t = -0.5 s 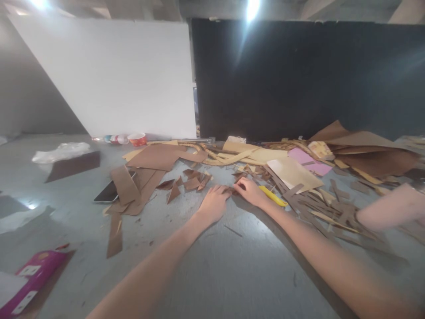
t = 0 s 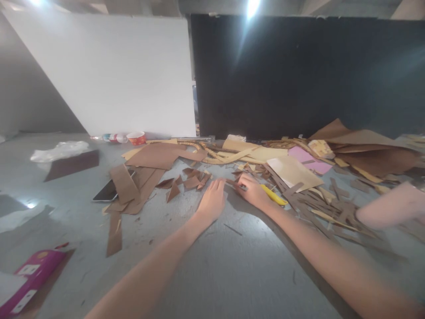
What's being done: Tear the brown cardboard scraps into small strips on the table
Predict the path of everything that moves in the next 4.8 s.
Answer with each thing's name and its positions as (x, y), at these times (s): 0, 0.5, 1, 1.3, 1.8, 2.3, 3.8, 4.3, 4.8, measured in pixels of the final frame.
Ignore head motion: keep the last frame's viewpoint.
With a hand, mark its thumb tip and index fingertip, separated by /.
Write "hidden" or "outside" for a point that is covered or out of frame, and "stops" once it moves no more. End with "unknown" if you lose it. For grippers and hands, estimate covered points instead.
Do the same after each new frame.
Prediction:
left hand: (219, 194)/(229, 183) (221, 196)/(230, 190) (223, 198)/(232, 195) stops
right hand: (235, 185)/(237, 190) (231, 189)/(231, 192) (230, 186)/(234, 191) (232, 185)/(236, 190) (230, 184)/(238, 190) (236, 184)/(243, 198) (233, 185)/(237, 188) (234, 186)/(234, 189) (240, 191)/(236, 194)

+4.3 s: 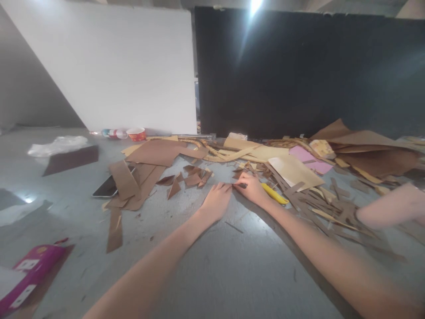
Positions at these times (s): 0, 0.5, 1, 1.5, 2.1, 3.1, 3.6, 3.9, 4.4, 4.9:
left hand: (226, 196)/(233, 191) (226, 196)/(233, 191) (226, 196)/(234, 191) (226, 196)/(233, 191) (226, 196)/(234, 191) (227, 198)/(232, 197) (222, 194)/(231, 193) (219, 189)/(227, 185) (227, 185)/(227, 189) (228, 186)/(227, 192)
right hand: (234, 184)/(235, 187) (241, 189)/(236, 192) (239, 190)/(236, 194) (241, 186)/(236, 191) (241, 186)/(239, 194) (237, 190)/(238, 195) (231, 189)/(233, 193) stops

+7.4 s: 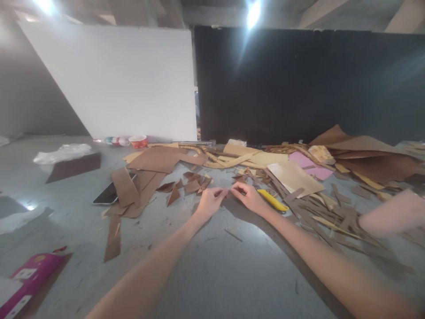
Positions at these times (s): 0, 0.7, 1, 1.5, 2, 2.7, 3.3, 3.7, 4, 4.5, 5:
small folded brown cardboard piece: (230, 191) (236, 186) (235, 187) (236, 185) (232, 185) (231, 185) (231, 188) stops
folded brown cardboard triangle: (205, 183) (218, 189) (221, 192) (227, 190) (227, 189) (226, 188) (227, 192) stops
left hand: (226, 189)/(227, 197) (213, 198)/(221, 187) (215, 197)/(223, 189) (222, 194)/(228, 187) (224, 194)/(228, 186) (223, 191)/(226, 190) (225, 193)/(229, 193) (226, 195)/(230, 195) (226, 195)/(230, 194) (225, 200)/(231, 193) (223, 199)/(230, 195)
right hand: (231, 189)/(231, 195) (234, 185)/(234, 188) (233, 186)/(233, 189) (234, 184)/(234, 186) (232, 188)/(231, 187) (233, 189)/(230, 182) (232, 191)/(230, 191) (231, 187)/(234, 192) (231, 189)/(232, 192) (230, 190)/(233, 193) (229, 193)/(233, 198)

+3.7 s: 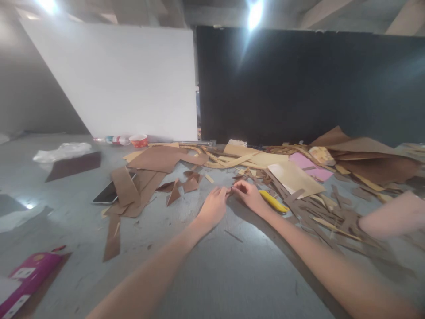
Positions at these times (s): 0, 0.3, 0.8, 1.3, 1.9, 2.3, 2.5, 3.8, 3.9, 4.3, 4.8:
left hand: (226, 196)/(230, 196) (226, 195)/(230, 195) (225, 200)/(231, 194) (223, 199)/(230, 195) (223, 191)/(228, 180) (223, 191)/(228, 185) (224, 191)/(228, 184) (227, 193)/(231, 187) stops

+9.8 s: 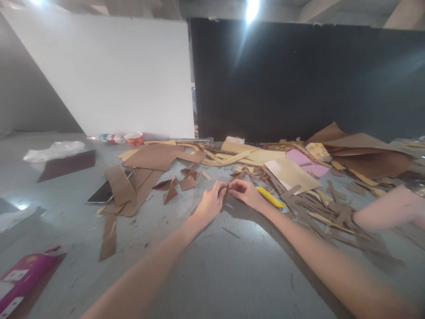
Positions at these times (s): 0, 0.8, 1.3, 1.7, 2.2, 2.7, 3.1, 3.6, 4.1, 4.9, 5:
left hand: (224, 189)/(227, 188) (225, 190)/(229, 190) (227, 193)/(230, 192) (227, 192)/(230, 191) (226, 191)/(229, 190) (224, 189)/(227, 187) (224, 187)/(226, 182) (223, 183)/(225, 188) (220, 183)/(225, 179) (225, 191)/(226, 184) (224, 192)/(226, 184)

